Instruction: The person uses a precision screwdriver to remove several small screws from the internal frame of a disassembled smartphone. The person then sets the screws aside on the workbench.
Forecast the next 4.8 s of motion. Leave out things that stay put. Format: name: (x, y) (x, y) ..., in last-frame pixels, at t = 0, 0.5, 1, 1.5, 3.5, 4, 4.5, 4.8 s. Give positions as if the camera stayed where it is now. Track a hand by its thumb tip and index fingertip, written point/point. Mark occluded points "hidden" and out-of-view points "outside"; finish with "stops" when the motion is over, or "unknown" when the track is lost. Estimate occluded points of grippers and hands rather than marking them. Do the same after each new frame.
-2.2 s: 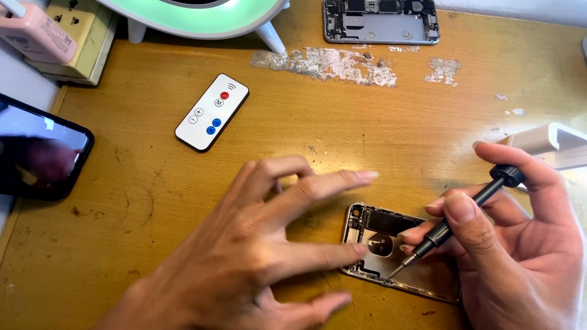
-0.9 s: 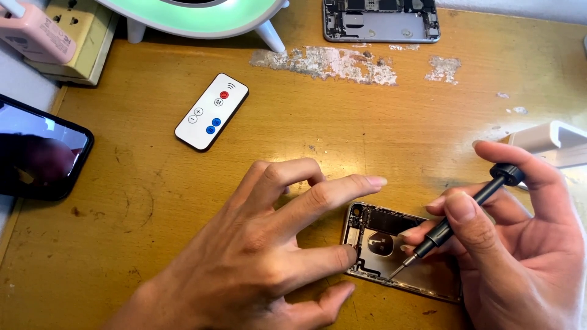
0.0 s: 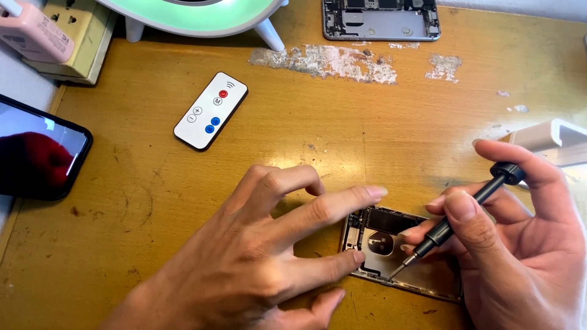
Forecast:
black precision screwdriver: (456, 219) (456, 218) (455, 219) (466, 240) hidden hidden hidden (467, 311)
opened gold smartphone frame: (404, 252) (404, 252) (404, 252) (401, 253) (415, 232) stops
left hand: (342, 284)/(356, 256) (343, 289)/(363, 255) (338, 288)/(362, 250) (321, 269)/(365, 256) (371, 246)/(354, 270) (369, 243)/(356, 265) (370, 244)/(357, 264) (371, 247)/(359, 261)
right hand: (453, 200)/(481, 147) (453, 199)/(481, 146) (453, 200)/(481, 147) (441, 231)/(505, 178) unknown

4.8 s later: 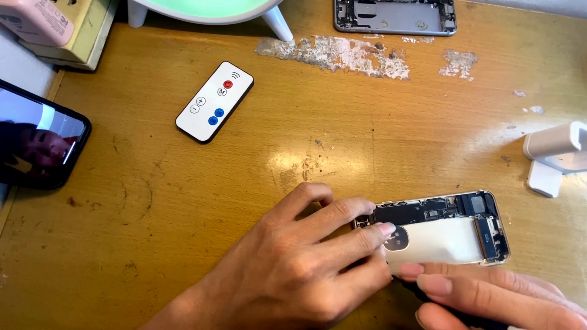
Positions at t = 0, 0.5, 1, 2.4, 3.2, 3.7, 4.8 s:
black precision screwdriver: (477, 320) (479, 313) (482, 308) (484, 304) (490, 302) (497, 302) hidden
left hand: (384, 252)/(369, 265) (373, 255)/(373, 254) (373, 257)/(377, 250) (380, 254)/(378, 250) (382, 257)/(383, 255) (395, 274)/(363, 264) (387, 264)/(362, 272)
right hand: (424, 310)/(413, 271) (466, 319)/(428, 279) (526, 293)/(427, 280) (535, 286)/(429, 275) (532, 283)/(434, 272) (514, 271)/(440, 253) unknown

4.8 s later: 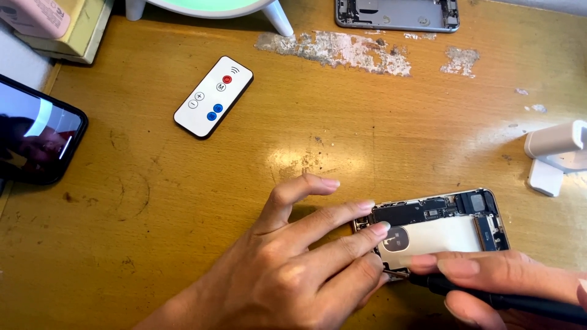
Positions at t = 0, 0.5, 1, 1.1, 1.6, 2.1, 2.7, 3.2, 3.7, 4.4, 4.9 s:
black precision screwdriver: hidden hidden hidden (491, 298) (492, 298) (487, 300) (488, 300) (486, 300) (482, 300) (454, 299) (437, 290)
left hand: (387, 262)/(362, 270) (382, 256)/(363, 273) (391, 263)/(360, 270) (390, 262)/(359, 269) (394, 276)/(378, 261) (393, 280)/(379, 259) (389, 279)/(380, 261) (387, 277)/(382, 259) (386, 278)/(383, 259) (377, 274)/(376, 256) (382, 277)/(368, 260)

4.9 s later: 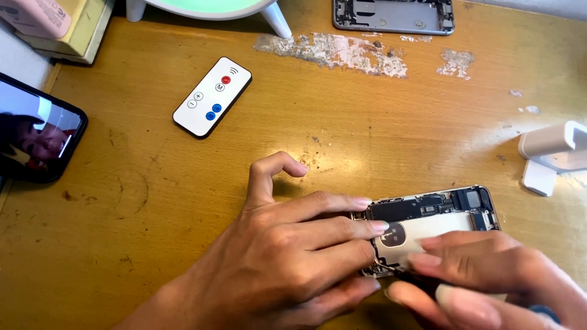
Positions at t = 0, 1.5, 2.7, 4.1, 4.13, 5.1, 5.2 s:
black precision screwdriver: (436, 287) (483, 258) (495, 188) (475, 192) stops
left hand: (381, 272)/(368, 257) (379, 272)/(368, 251) (385, 273)/(360, 254) (364, 244)/(372, 240) (365, 247)/(372, 242) (384, 228)/(359, 249) (382, 229)/(355, 250)
right hand: (444, 321)/(429, 269) (426, 246)/(518, 204) (468, 180)/(540, 122) (450, 188)/(517, 131) stops

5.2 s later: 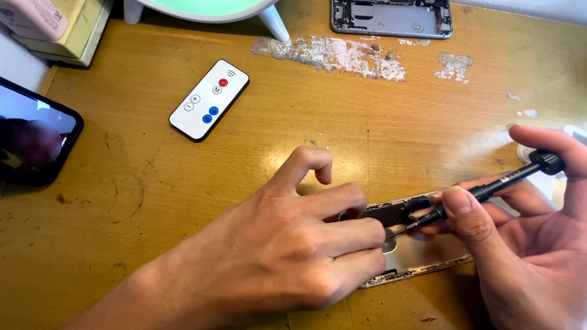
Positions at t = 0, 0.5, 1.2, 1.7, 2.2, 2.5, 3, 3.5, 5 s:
black precision screwdriver: (478, 195) (503, 198) (405, 153) (388, 152) (401, 163) (400, 163) (405, 166) (476, 260) (504, 173)
opened gold smartphone frame: (421, 238) (417, 227) (407, 219) (407, 219) (407, 219) (407, 219) (407, 219) (404, 220) (409, 225)
left hand: (381, 233)/(354, 254) (374, 283)/(369, 189) (296, 203)/(283, 159) (304, 195)/(294, 157) (306, 174)/(302, 170) (305, 172)/(300, 171) (307, 181)/(300, 168) (358, 284)/(357, 173) (363, 230)/(378, 189)
right hand: (453, 193)/(519, 134) (474, 193)/(524, 155) (353, 160)/(443, 98) (343, 163)/(421, 105) (343, 169)/(445, 115) (342, 169)/(445, 118) (350, 168)/(470, 115) (419, 244)/(437, 227) (486, 161)/(553, 111)

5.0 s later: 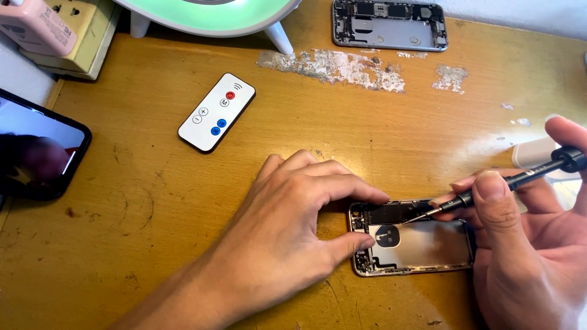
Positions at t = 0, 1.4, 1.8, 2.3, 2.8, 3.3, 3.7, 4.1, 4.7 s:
black precision screwdriver: (504, 186) (471, 254) (434, 277) (429, 262) (431, 258) (515, 195) (407, 134) (394, 138) (412, 132)
opened gold smartphone frame: (417, 237) (417, 236) (418, 234) (419, 235) (417, 236) (375, 236) stops
left hand: (374, 243)/(387, 203) (369, 222)/(386, 205) (368, 223)/(387, 206) (369, 224)/(388, 207) (369, 226)/(387, 208) (311, 152)/(334, 141) (295, 153)/(312, 137) (304, 169)/(316, 157) (320, 171)/(319, 164)
right hand: (487, 176)/(547, 129) (421, 244)/(530, 209) (400, 274)/(404, 237) (395, 268)/(423, 230) (382, 256)/(436, 220) (473, 189)/(472, 180) (361, 145)/(449, 79) (354, 153)/(428, 88) (372, 138)/(462, 78)

